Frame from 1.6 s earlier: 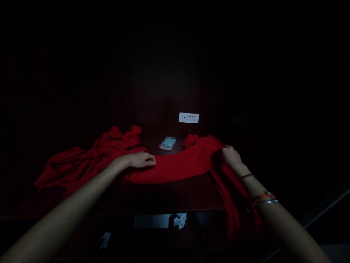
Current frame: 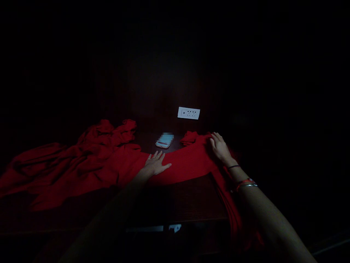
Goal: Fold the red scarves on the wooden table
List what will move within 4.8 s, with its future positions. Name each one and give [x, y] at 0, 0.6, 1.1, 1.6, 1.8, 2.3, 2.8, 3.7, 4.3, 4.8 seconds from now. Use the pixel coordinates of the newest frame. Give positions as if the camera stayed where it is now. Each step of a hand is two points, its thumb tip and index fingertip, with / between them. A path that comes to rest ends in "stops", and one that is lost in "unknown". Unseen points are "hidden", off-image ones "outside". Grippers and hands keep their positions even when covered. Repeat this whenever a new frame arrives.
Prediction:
long red scarf: [172, 167] [168, 167] [169, 167] [169, 167] [169, 166] [165, 166] [165, 165] [163, 161] [169, 162] [160, 165]
right hand: [210, 139]/[210, 135] [173, 157]/[176, 148] [188, 152]/[189, 145] [188, 152]/[189, 146] [186, 150]/[188, 143] [184, 182]/[180, 178] [178, 177]/[177, 177] [240, 154]/[235, 155] [211, 151]/[210, 145] [172, 160]/[170, 153]

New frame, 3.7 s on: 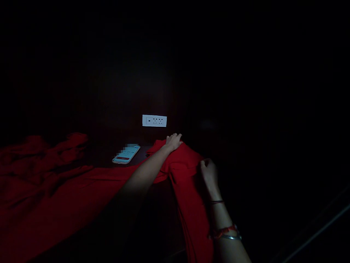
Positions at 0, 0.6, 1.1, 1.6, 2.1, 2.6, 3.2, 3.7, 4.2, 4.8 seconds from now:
long red scarf: [118, 183] [121, 184] [112, 188] [115, 187] [95, 192] [102, 193] [117, 174] [105, 181] [101, 180] [99, 180]
left hand: [183, 141]/[182, 136] [118, 192]/[121, 171] [103, 178]/[107, 167] [95, 175]/[95, 166] [41, 177]/[51, 175] [73, 228]/[89, 203] [94, 179]/[102, 172] [132, 180]/[139, 178] [123, 171]/[128, 170] [119, 172]/[132, 166]
right hand: [204, 161]/[200, 162] [171, 163]/[171, 155] [129, 179]/[128, 170] [141, 172]/[141, 170] [138, 177]/[132, 179] [143, 189]/[136, 188] [151, 165]/[147, 164] [164, 166]/[160, 164] [167, 171]/[165, 164] [168, 167]/[167, 166]

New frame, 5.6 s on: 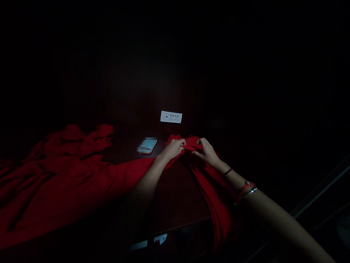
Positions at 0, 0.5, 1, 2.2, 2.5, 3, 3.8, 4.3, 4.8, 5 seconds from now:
long red scarf: [137, 172] [134, 172] [135, 172] [142, 171] [143, 172] [143, 172] [149, 167] stops
left hand: [183, 147]/[186, 145] [184, 145]/[185, 145] [182, 150]/[183, 149] [184, 167]/[182, 162] [176, 168]/[180, 163] [169, 166]/[171, 166] [159, 168]/[149, 160] [169, 174]/[162, 163] [167, 176]/[156, 164] [168, 174]/[157, 161]
right hand: [193, 151]/[196, 146] [202, 151]/[201, 149] [208, 152]/[205, 151] [193, 162]/[190, 158] [195, 162]/[192, 155] [193, 163]/[192, 160] [196, 166]/[193, 166] [196, 150]/[194, 145] [196, 149]/[197, 143] [190, 146]/[192, 137]

